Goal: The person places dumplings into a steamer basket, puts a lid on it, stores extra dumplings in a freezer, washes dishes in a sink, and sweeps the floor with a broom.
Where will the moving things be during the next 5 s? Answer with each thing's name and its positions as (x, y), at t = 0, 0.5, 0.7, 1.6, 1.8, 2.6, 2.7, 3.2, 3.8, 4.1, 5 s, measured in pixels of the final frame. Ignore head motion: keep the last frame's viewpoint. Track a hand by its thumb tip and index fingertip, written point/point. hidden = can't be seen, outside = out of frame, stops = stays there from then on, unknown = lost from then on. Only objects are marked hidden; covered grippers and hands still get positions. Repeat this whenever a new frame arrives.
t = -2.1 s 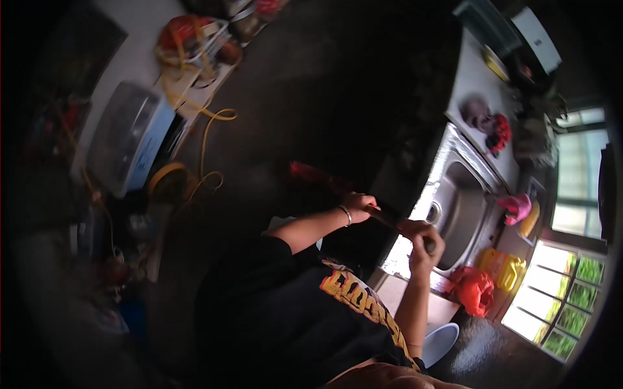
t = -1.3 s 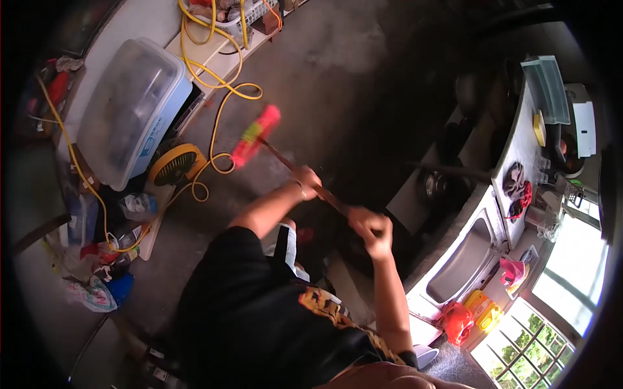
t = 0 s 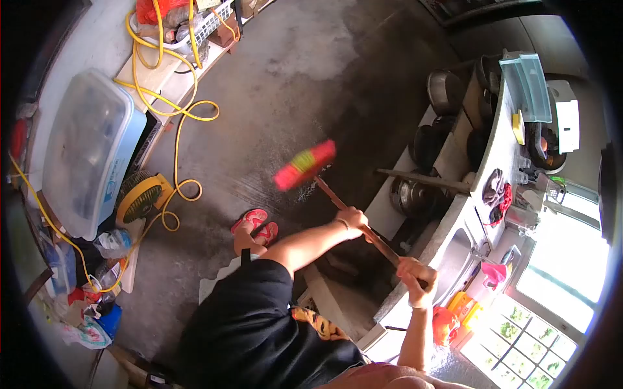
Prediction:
red broom with wooden handle: (333, 198) (320, 200) (272, 182) (337, 262) (287, 271) (333, 240) (330, 240) (305, 240) (382, 118) (413, 57) outside
left hand: (366, 233)/(360, 230) (350, 236)/(342, 233) (294, 210)/(291, 207) (315, 310)/(318, 309) (250, 315)/(259, 315) (240, 263)/(246, 254) (236, 265)/(246, 255) (254, 231)/(251, 227) (201, 60)/(196, 62) (358, 18)/(359, 20) outside
right hand: (403, 275)/(405, 281) (411, 320)/(412, 318) (359, 269)/(362, 275) (321, 382)/(322, 372) (239, 359)/(241, 364) (299, 250)/(293, 252) (279, 262)/(272, 264) (237, 323)/(233, 330) (391, 224)/(393, 235) (475, 101)/(480, 114) outside

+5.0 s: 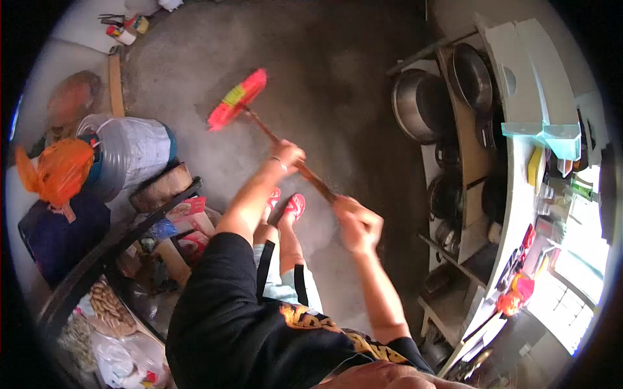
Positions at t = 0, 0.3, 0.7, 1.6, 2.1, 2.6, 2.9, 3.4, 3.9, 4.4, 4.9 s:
red broom with wooden handle: (270, 134) (393, 216) (358, 119) (400, 147) (363, 32) (401, 156) (387, 144) (426, 210) (464, 271) (420, 289) (347, 342)
left hand: (299, 167)/(303, 160) (417, 248)/(415, 246) (402, 172)/(404, 163) (425, 199)/(429, 195) (368, 60)/(370, 55) (400, 203)/(404, 204) (374, 191)/(378, 186) (405, 225)/(409, 223) (437, 282)/(439, 280) (385, 298)/(387, 296) (322, 365)/(325, 365)
right hand: (351, 218)/(351, 226) (453, 292)/(453, 295) (499, 246)/(492, 252) (512, 218)/(507, 234) (397, 63)/(393, 68) (474, 241)/(470, 255) (459, 271)/(450, 275) (467, 282)/(464, 279) (478, 350)/(472, 352) (398, 361)/(395, 363) outside

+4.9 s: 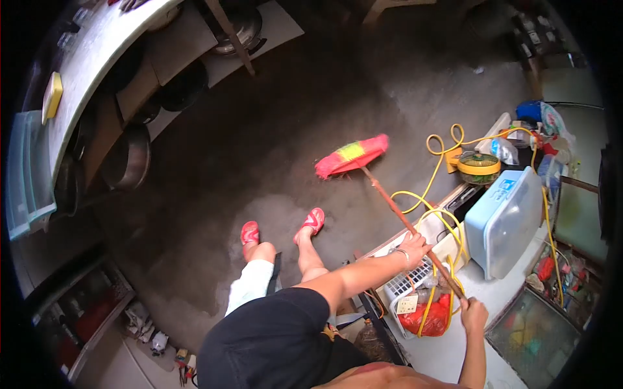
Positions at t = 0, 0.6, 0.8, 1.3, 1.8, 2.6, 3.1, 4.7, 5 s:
red broom with wooden handle: (389, 202) (344, 94) (330, 83) (342, 107) (313, 99) (284, 170) (256, 127) (161, 281) (178, 249)
left hand: (419, 257)/(422, 248) (300, 218)/(296, 207) (301, 196)/(296, 188) (286, 192)/(284, 187) (288, 193)/(286, 189) (316, 186)/(316, 184) (248, 113)/(248, 102) (192, 249)/(193, 252) (217, 204)/(213, 204)
right hand: (463, 301)/(469, 306) (411, 146)/(417, 151) (368, 112)/(374, 116) (407, 183)/(411, 189) (337, 119)/(344, 123) (400, 223)/(408, 226) (274, 152)/(277, 158) (182, 274)/(187, 268) (164, 283)/(173, 285)

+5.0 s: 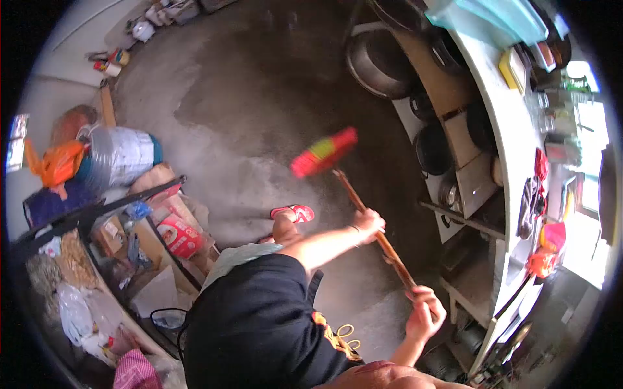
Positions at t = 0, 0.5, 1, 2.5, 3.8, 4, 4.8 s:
red broom with wooden handle: (354, 198) (302, 161) (171, 12) outside outside outside outside
left hand: (374, 230)/(376, 227) (360, 200)/(362, 195) (229, 49)/(229, 35) outside outside outside outside
right hand: (419, 302)/(417, 308) (352, 377)/(368, 364) (89, 4)/(119, 9) unknown

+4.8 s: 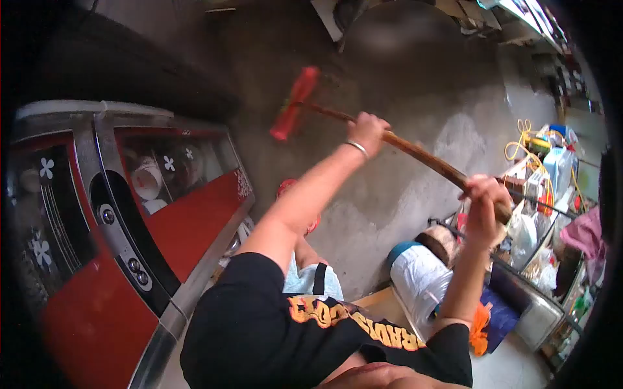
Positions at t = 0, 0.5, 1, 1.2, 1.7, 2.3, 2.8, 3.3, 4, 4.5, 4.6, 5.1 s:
red broom with wooden handle: (339, 115) (377, 130) (381, 162) (410, 180) (406, 215) (409, 188) (399, 187) (421, 146) (321, 133) (265, 33) (279, 58) (300, 52)
left hand: (380, 136)/(383, 129) (403, 136)/(407, 134) (396, 180)/(404, 169) (393, 172)/(395, 167) (399, 270)/(399, 267) (381, 229)/(392, 220) (283, 224)/(278, 216) (287, 221)/(284, 215) (340, 186)/(348, 171) (284, 67)/(285, 53) (301, 92)/(301, 82) (316, 98)/(317, 91)
right hand: (481, 192)/(476, 199) (477, 150)/(476, 164) (500, 241)/(497, 244) (466, 216)/(471, 220) (411, 358)/(410, 346) (378, 257)/(370, 267) (360, 283)/(353, 290) (396, 198)/(386, 211) (358, 255)/(359, 267) (290, 81)/(299, 92) (310, 116)/(318, 128) (325, 122)/(327, 138)

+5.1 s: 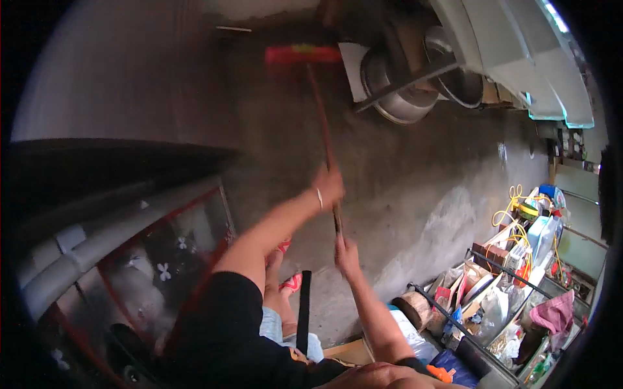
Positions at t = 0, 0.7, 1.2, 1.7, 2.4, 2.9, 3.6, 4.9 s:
red broom with wooden handle: (324, 136) (330, 220) (333, 190) (416, 215) (446, 231) (418, 235) (377, 283) (468, 243)
left hand: (332, 197)/(334, 188) (346, 298)/(347, 294) (352, 226)/(351, 218) (437, 243)/(442, 237) (454, 233)/(455, 230) (397, 222)/(399, 214) (346, 339)/(351, 336) (432, 270)/(427, 267)
right hand: (339, 238)/(338, 253) (352, 341)/(351, 350) (400, 303)/(401, 305) (510, 328)/(517, 327) (511, 295)/(517, 296) (462, 287)/(465, 288) (336, 382)/(335, 385) (434, 269)/(430, 270)

